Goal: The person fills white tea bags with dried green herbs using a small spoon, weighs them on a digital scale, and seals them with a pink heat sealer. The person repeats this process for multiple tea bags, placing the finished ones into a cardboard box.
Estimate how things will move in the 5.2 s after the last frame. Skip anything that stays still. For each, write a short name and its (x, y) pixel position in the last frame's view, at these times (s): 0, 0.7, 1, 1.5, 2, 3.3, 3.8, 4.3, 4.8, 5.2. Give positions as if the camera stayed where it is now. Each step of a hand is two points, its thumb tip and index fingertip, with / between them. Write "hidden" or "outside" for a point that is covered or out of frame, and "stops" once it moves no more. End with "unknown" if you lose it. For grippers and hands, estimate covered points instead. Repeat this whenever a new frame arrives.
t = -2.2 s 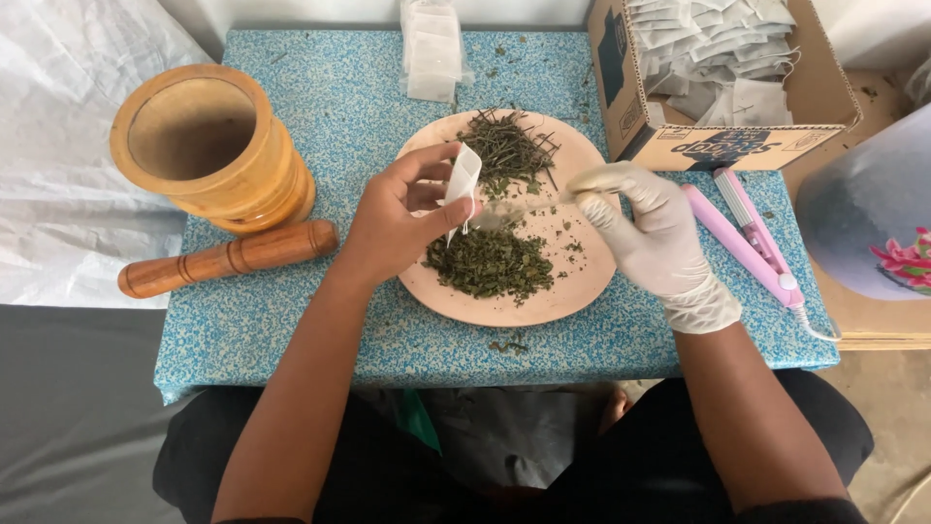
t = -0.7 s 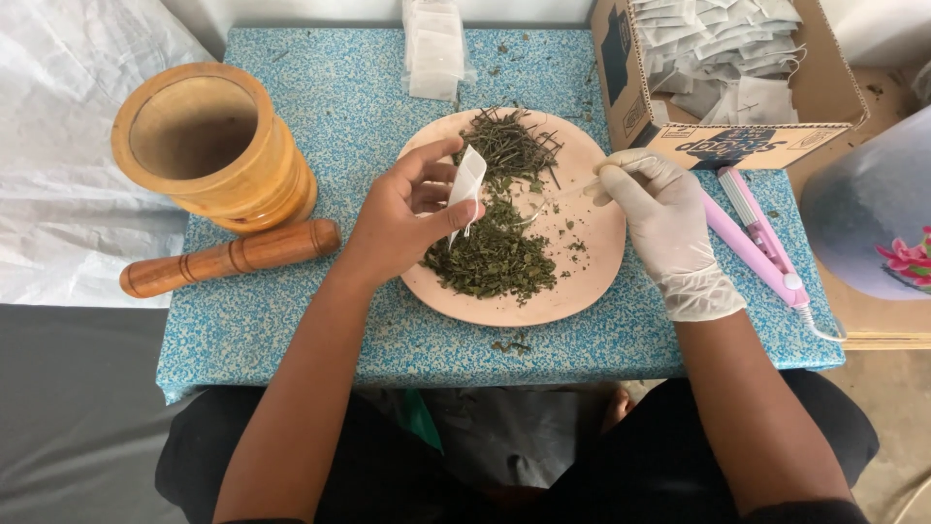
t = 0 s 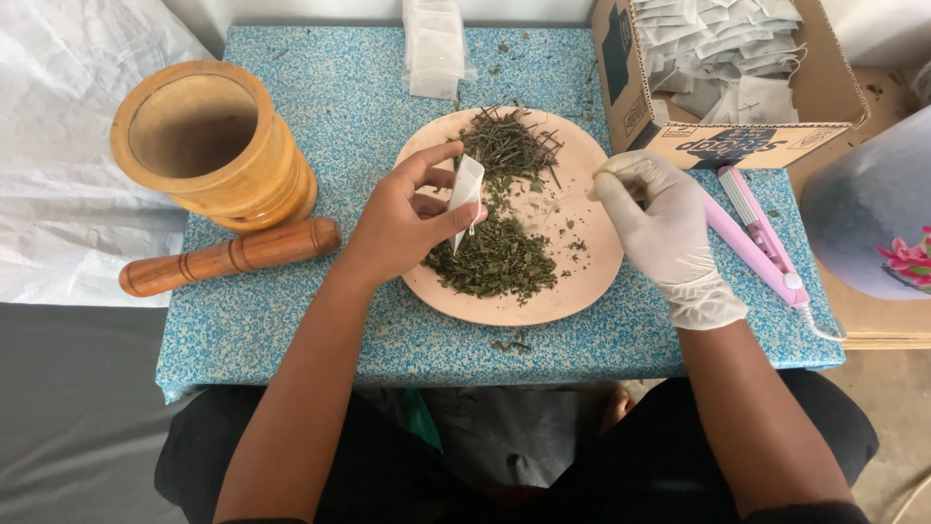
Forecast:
white tea bag: (465, 189) (467, 186) (466, 183) (464, 184) (467, 187) (465, 186) (464, 197) (466, 199) (468, 202) (479, 215)
clear plastic spoon: (567, 198) (561, 198) (569, 196) (567, 189) (552, 206) (562, 194) (581, 170) (572, 176) (559, 186) (542, 208)
left hand: (478, 214)/(458, 146) (478, 213)/(457, 141) (477, 211)/(459, 143) (480, 207)/(462, 146) (479, 211)/(461, 153) (485, 214)/(465, 153) (483, 219)/(470, 158) (483, 223)/(476, 156) (480, 222)/(483, 160) (492, 229)/(501, 175)
right hand: (597, 177)/(593, 178) (606, 170)/(599, 168) (610, 168)/(603, 167) (604, 172)/(597, 166) (590, 179)/(584, 175) (614, 167)/(608, 166) (645, 151)/(638, 151) (638, 163)/(632, 162) (620, 172)/(615, 170) (582, 203)/(578, 196)

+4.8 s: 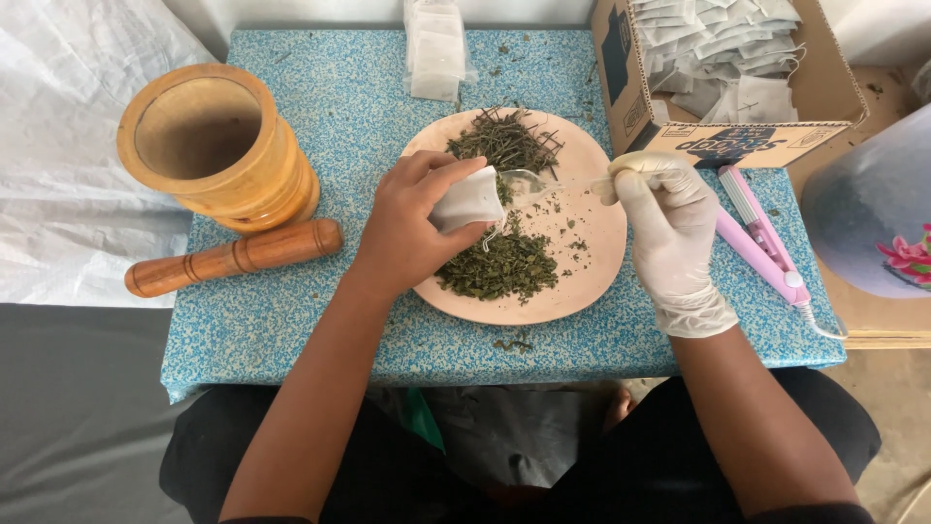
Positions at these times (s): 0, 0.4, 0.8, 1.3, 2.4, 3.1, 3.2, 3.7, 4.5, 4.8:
white tea bag: (470, 201) (481, 214) (493, 208) (500, 192) (497, 187) (467, 155) (459, 148) (441, 147) (446, 154) (445, 161)
clear plastic spoon: (560, 185) (543, 207) (545, 214) (556, 202) (567, 186) (566, 195) (543, 216) (496, 244) (543, 184) (538, 194)
left hand: (482, 222)/(484, 160) (494, 228)/(502, 174) (510, 235)/(512, 164) (493, 219)/(499, 152) (486, 213)/(489, 156) (477, 190)/(446, 136) (471, 184)/(424, 119) (466, 178)/(413, 112) (454, 187)/(423, 118) (450, 191)/(432, 121)
right hand: (620, 171)/(615, 169) (582, 201)/(578, 195) (559, 220)/(557, 210) (580, 207)/(576, 196) (604, 194)/(602, 184) (619, 179)/(610, 187) (584, 208)/(569, 205) (528, 237)/(517, 232) (583, 195)/(576, 181) (578, 194)/(569, 182)

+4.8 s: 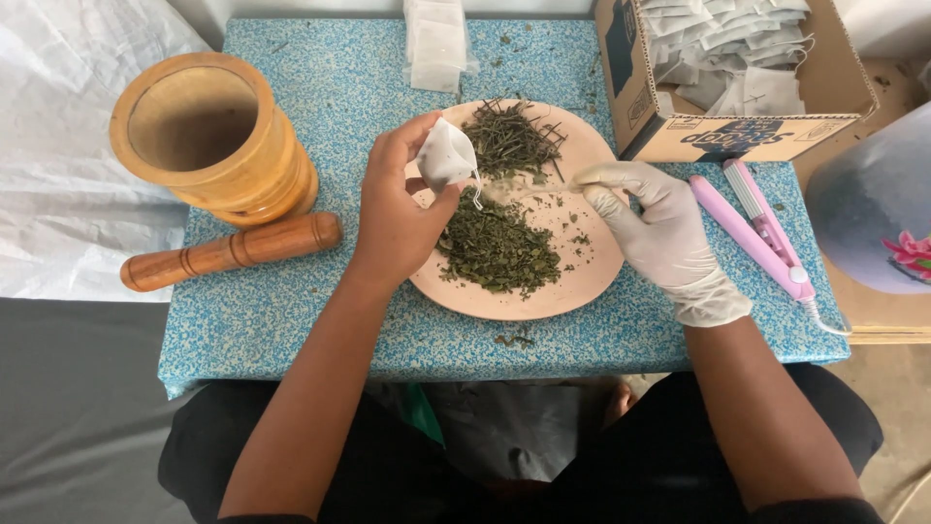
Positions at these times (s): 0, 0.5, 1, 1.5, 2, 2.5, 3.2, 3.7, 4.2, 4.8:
white tea bag: (447, 154) (454, 158) (460, 166) (469, 171) (469, 170) (470, 172) (473, 175) (478, 193) (492, 205) (498, 182)
clear plastic spoon: (541, 188) (581, 180) (559, 204) (557, 206) (560, 201) (566, 195) (567, 193) (581, 181) (561, 198) (557, 179)
left hand: (451, 185)/(433, 113) (463, 189)/(436, 120) (479, 195)/(445, 127) (493, 203)/(456, 138) (491, 202)/(454, 134) (494, 203)/(460, 135) (494, 204)/(465, 135) (491, 213)/(486, 150) (500, 221)/(504, 160) (507, 218)/(500, 143)
right hand: (582, 188)/(573, 176) (627, 164)/(622, 159) (587, 181)/(584, 177) (598, 178)/(592, 174) (611, 172)/(605, 170) (614, 168)/(605, 166) (617, 167)/(607, 169) (653, 164)/(646, 164) (598, 204)/(590, 198) (595, 192)/(594, 176)

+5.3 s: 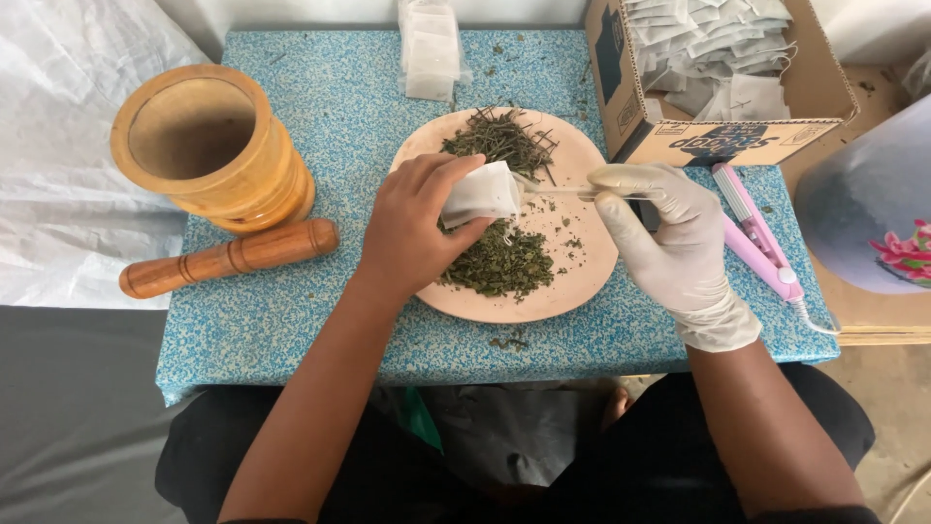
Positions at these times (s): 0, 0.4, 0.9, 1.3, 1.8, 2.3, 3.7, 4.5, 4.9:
white tea bag: (483, 194) (462, 181) (443, 160) (448, 166) stops
clear plastic spoon: (556, 191) (585, 160) (533, 215) (579, 194) (545, 209) (568, 186) (547, 208) (560, 203) (542, 212)
left hand: (486, 217)/(481, 157) (475, 205)/(459, 142) (470, 187)/(425, 125) (476, 192)/(432, 132) stops
right hand: (589, 194)/(590, 177) (651, 150)/(640, 142) (575, 200)/(566, 191) (622, 169)/(618, 170) (581, 193)/(578, 187) (612, 177)/(605, 171) (584, 188)/(575, 188) (600, 185)/(594, 188) (581, 190)/(572, 189)

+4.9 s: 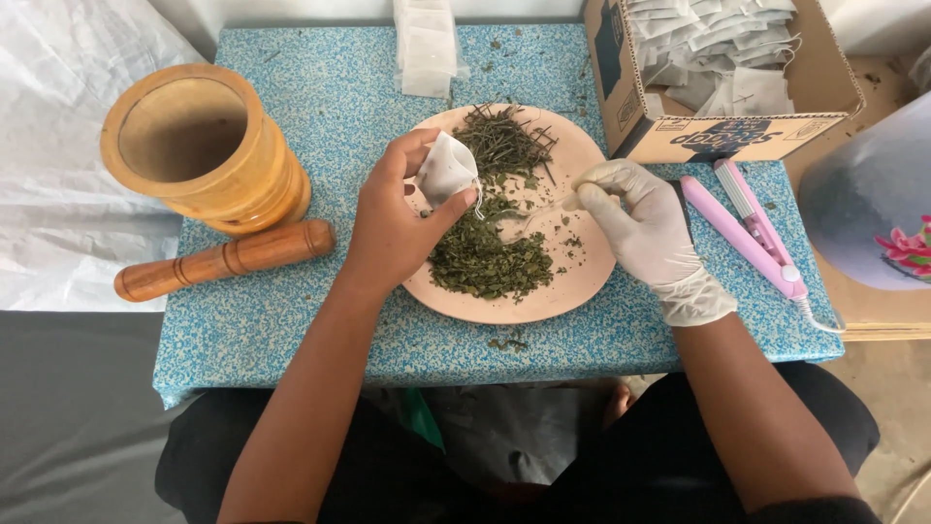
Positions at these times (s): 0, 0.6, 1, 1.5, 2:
right hand: (580, 188)/(571, 188) (598, 186)/(592, 178) (577, 197)/(573, 199) (592, 189)/(583, 195) (577, 197)/(568, 200)

